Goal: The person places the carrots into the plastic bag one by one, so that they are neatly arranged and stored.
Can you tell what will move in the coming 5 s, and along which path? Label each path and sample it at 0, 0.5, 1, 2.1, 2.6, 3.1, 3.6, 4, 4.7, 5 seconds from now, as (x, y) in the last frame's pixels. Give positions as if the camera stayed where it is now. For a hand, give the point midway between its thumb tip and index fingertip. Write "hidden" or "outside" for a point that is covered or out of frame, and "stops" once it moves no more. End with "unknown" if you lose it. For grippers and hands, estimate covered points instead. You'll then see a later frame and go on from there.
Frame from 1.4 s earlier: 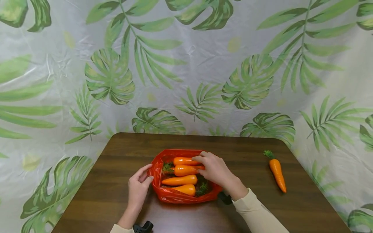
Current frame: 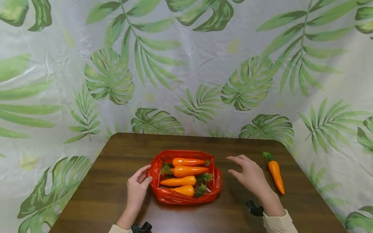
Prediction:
orange carrot with green top: (276, 173) (276, 173) (276, 173) (275, 171) (276, 172) (275, 171) (273, 170) (270, 168) (264, 165) (260, 163)
right hand: (229, 164) (248, 166) (256, 167) (269, 168) (274, 172) (277, 173) (280, 175) (278, 173) (271, 169) (268, 168)

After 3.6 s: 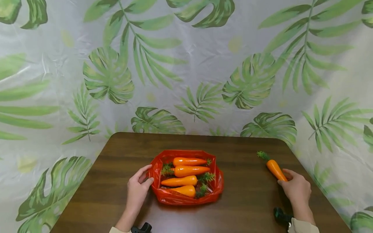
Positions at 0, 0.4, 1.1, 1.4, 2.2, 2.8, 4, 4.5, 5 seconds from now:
orange carrot with green top: (276, 170) (273, 168) (267, 165) (263, 163) (248, 160) (233, 159) (195, 170) (187, 177) (182, 180)
right hand: (282, 174) (281, 173) (274, 169) (270, 167) (255, 164) (241, 162) (206, 171) (199, 177) (194, 179)

